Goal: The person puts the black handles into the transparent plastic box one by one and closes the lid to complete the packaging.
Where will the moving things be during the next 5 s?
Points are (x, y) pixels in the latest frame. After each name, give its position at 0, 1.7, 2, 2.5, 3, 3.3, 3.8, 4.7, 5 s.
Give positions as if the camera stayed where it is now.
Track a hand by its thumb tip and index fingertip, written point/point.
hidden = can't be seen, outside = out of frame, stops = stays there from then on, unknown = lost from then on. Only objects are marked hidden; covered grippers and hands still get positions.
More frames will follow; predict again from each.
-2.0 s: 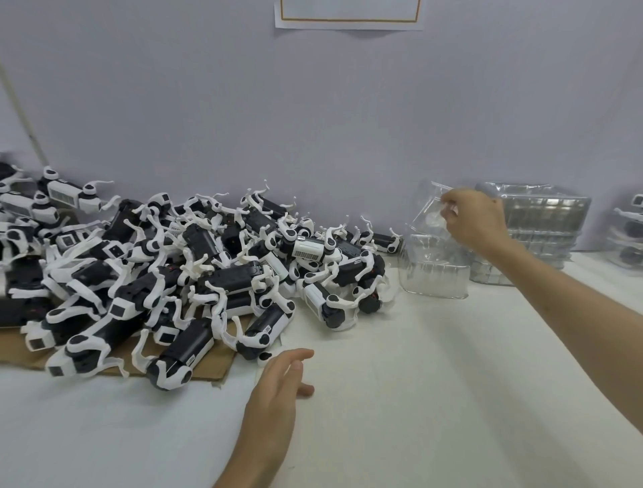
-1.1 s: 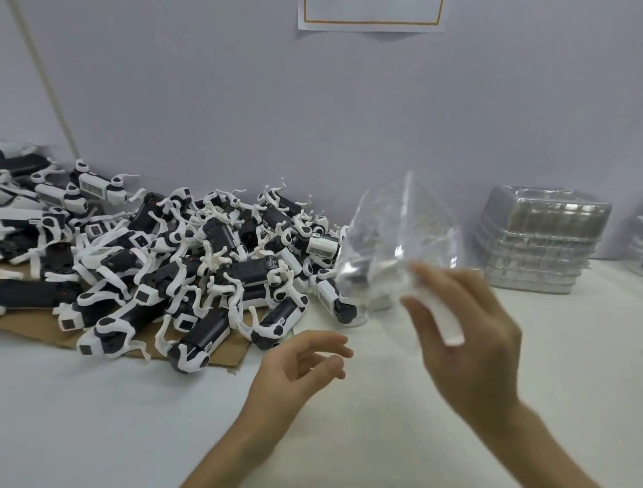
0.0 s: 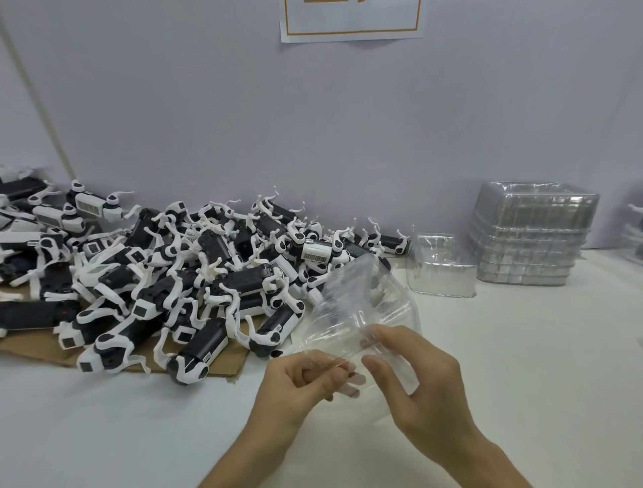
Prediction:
clear plastic tray: (360, 327) (338, 339) (344, 343) (361, 349) (353, 355) (361, 355) (350, 350) (406, 435) (382, 363)
clear plastic tray: hidden hidden hidden (372, 332) (468, 110) (442, 237) (446, 250) stops
left hand: (348, 367)/(351, 362) (277, 331)/(289, 330) (300, 342)/(310, 344) (339, 367)/(341, 366) (276, 323)/(290, 355) (280, 317)/(290, 355) (260, 318)/(276, 347) (346, 365)/(356, 360) (302, 338)/(312, 332)
right hand: (374, 351)/(367, 331) (442, 248)/(436, 244) (415, 228)/(414, 238) (392, 325)/(388, 318) (485, 164)/(478, 146) (462, 227)/(450, 220) (410, 298)/(406, 281) (391, 373)/(377, 338) (403, 348)/(403, 322)

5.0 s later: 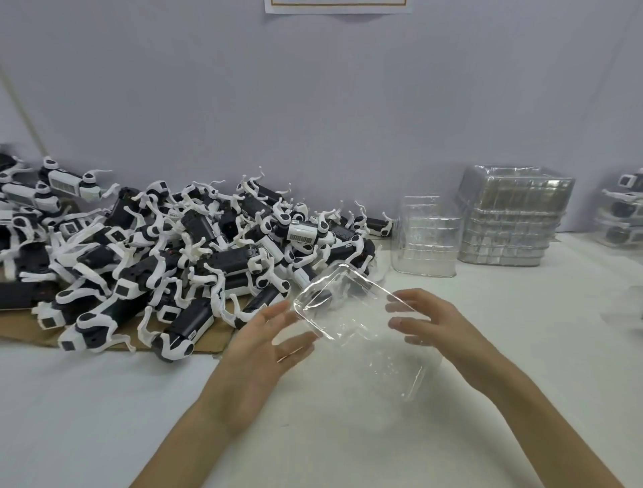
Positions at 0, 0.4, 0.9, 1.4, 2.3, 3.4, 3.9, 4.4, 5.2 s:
clear plastic tray: (364, 337) (371, 383) (342, 375) (340, 376) (345, 390) (352, 378) (353, 337) (336, 330) (336, 358)
black and white robot dog-shaped handle: (347, 253) (347, 253) (347, 253) (352, 236) (346, 340) (348, 350) (345, 318) (329, 313) (338, 331)
left hand: (286, 314)/(296, 308) (300, 312)/(300, 307) (297, 340)/(302, 321) (299, 335)/(305, 323) (286, 321)/(297, 315) (298, 342)/(301, 323) (297, 319)/(293, 289) (320, 353)/(268, 282) (305, 332)/(285, 315)
right hand: (384, 322)/(384, 298) (376, 338)/(367, 332) (380, 259)/(384, 246) (359, 235)/(356, 219) (370, 335)/(359, 315) (368, 333)/(364, 302) (387, 314)/(380, 271) (375, 319)/(383, 274) (359, 336)/(338, 343)

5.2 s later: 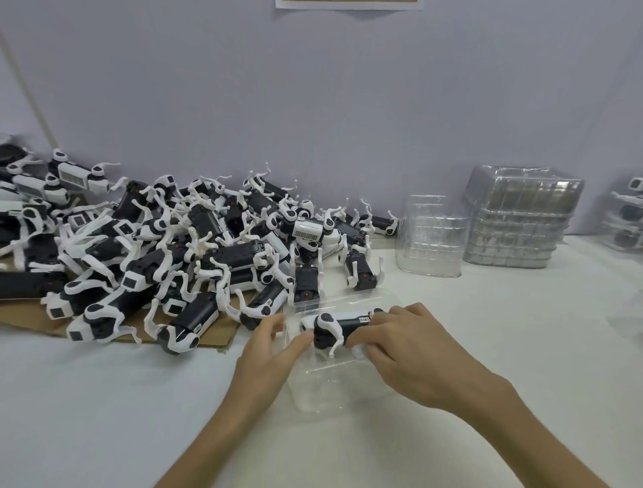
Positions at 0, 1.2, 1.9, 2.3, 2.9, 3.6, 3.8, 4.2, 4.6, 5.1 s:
clear plastic tray: (342, 354) (348, 349) (351, 351) (383, 354) (543, 343) outside outside outside hidden hidden
clear plastic tray: (433, 241) (433, 241) (433, 241) (433, 241) (433, 241) (433, 241) (433, 241) (433, 241) (433, 241) (428, 186)
clear plastic tray: (434, 230) (434, 230) (434, 230) (434, 230) (434, 230) (434, 230) (434, 230) (434, 230) (429, 229) (434, 173)
black and white robot dog-shaped handle: (344, 328) (351, 327) (347, 329) (368, 338) (552, 331) outside outside outside hidden hidden
left hand: (309, 329)/(290, 311) (308, 331)/(293, 315) (311, 329)/(295, 301) (304, 323)/(309, 307) (315, 336)/(323, 323) (313, 338)/(328, 328) (314, 340)/(329, 328) (321, 347)/(333, 339) stops
right hand: (364, 334)/(342, 340) (357, 369)/(338, 353) (339, 347)/(327, 306) (318, 363)/(327, 310) (478, 333)/(475, 300) (570, 335)/(562, 315) (575, 324)/(566, 315) (438, 238)/(432, 223) (437, 230)/(432, 222) (432, 201)/(429, 184)

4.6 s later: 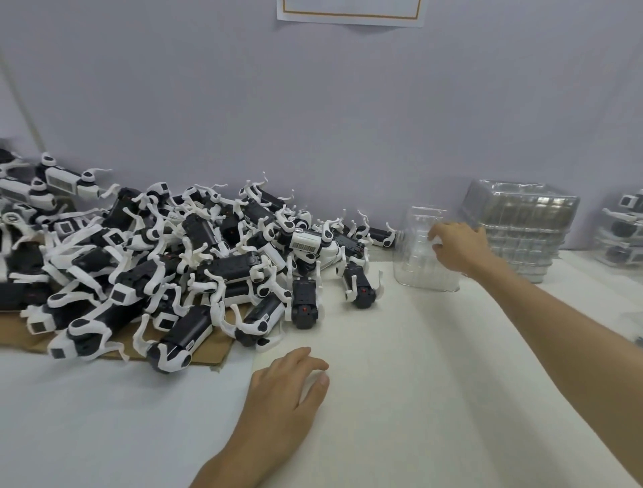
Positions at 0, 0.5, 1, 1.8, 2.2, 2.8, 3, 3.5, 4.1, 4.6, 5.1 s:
clear plastic tray: (427, 254) (432, 202) (358, 271) (325, 330) (331, 392) (350, 421) (345, 409) (349, 403) (357, 409) (364, 424) (364, 424)
clear plastic tray: (428, 242) (437, 188) (365, 255) (365, 288) (369, 289) (420, 231) (449, 193) (434, 252) stops
black and white robot dog-shaped handle: (359, 286) (359, 286) (359, 286) (359, 286) (359, 286) (359, 286) (359, 286) (358, 287) (382, 301) (367, 302) (333, 320)
left hand: (322, 369)/(332, 361) (323, 368)/(332, 361) (276, 324)/(297, 320) (250, 285)/(268, 280) (293, 365)/(305, 331) (305, 370)/(320, 343) (302, 356)/(318, 335) (296, 351)/(306, 326) (305, 358)/(314, 336) (317, 354)/(292, 295) (307, 342)/(296, 289)
right hand: (437, 244)/(431, 236) (435, 216)/(432, 199) (381, 334)/(369, 315) (408, 317)/(380, 336) (410, 329)/(393, 285) (443, 274)/(438, 258) (462, 221)/(456, 209) (348, 307)/(354, 275) (406, 271)/(406, 264) (432, 287)/(409, 247) (388, 300)/(378, 263)

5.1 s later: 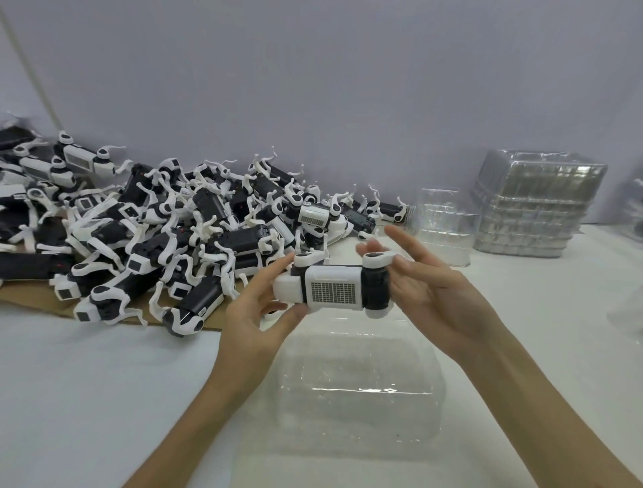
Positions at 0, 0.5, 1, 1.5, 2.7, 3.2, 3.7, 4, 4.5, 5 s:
clear plastic tray: (360, 380) (360, 380) (341, 338) (348, 355) (345, 367) (343, 366) (340, 350) (345, 344) (336, 302) (336, 304)
black and white robot dog-shaped handle: (336, 287) (338, 282) (381, 253) (354, 328) (345, 312) (349, 323) (345, 321) (348, 321) (335, 294) (333, 295)
left hand: (310, 306)/(298, 256) (310, 308)/(299, 278) (305, 322)/(295, 289) (298, 318)/(296, 289) (296, 310)/(306, 295) (293, 315)/(309, 309) (299, 307)/(283, 289) (295, 307)/(293, 320) (291, 297)/(279, 268) (289, 297)/(273, 267)
right hand: (389, 266)/(379, 229) (353, 296)/(362, 241) (404, 249)/(394, 267) (378, 270)/(375, 296) (356, 306)/(340, 297) (358, 327)/(340, 304) (378, 280)/(375, 272) (389, 277)/(384, 298) (383, 283)/(380, 238) (376, 293)/(380, 242)

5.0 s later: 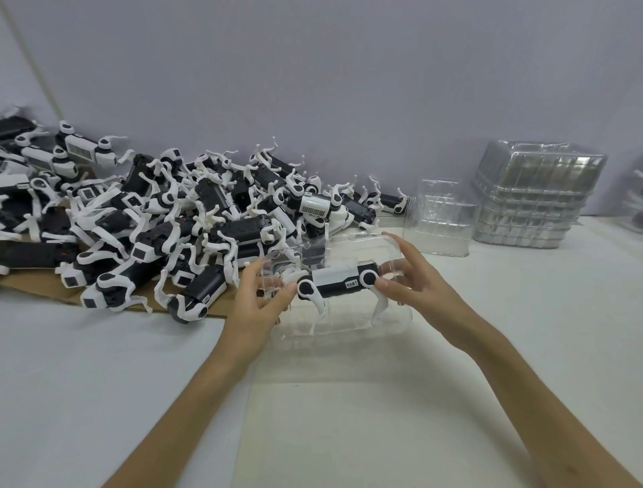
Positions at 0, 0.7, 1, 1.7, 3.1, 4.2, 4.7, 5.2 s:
clear plastic tray: (338, 290) (331, 286) (325, 282) (313, 282) (327, 286) (343, 257) (341, 260) (322, 284)
black and white robot dog-shaped handle: (335, 282) (327, 276) (320, 271) (309, 274) (328, 281) (352, 260) (350, 262) (327, 280)
left hand: (291, 284)/(275, 256) (312, 301)/(270, 246) (314, 301)/(260, 241) (315, 302)/(257, 254) (331, 313)/(267, 260) (316, 277)/(245, 246) (340, 302)/(296, 244) (320, 304)/(276, 255)
right hand: (376, 280)/(380, 231) (365, 300)/(380, 230) (359, 297)/(381, 229) (360, 339)/(316, 299) (332, 307)/(338, 303) (349, 283)/(365, 274) (339, 289)/(349, 284) (377, 267)/(372, 256)

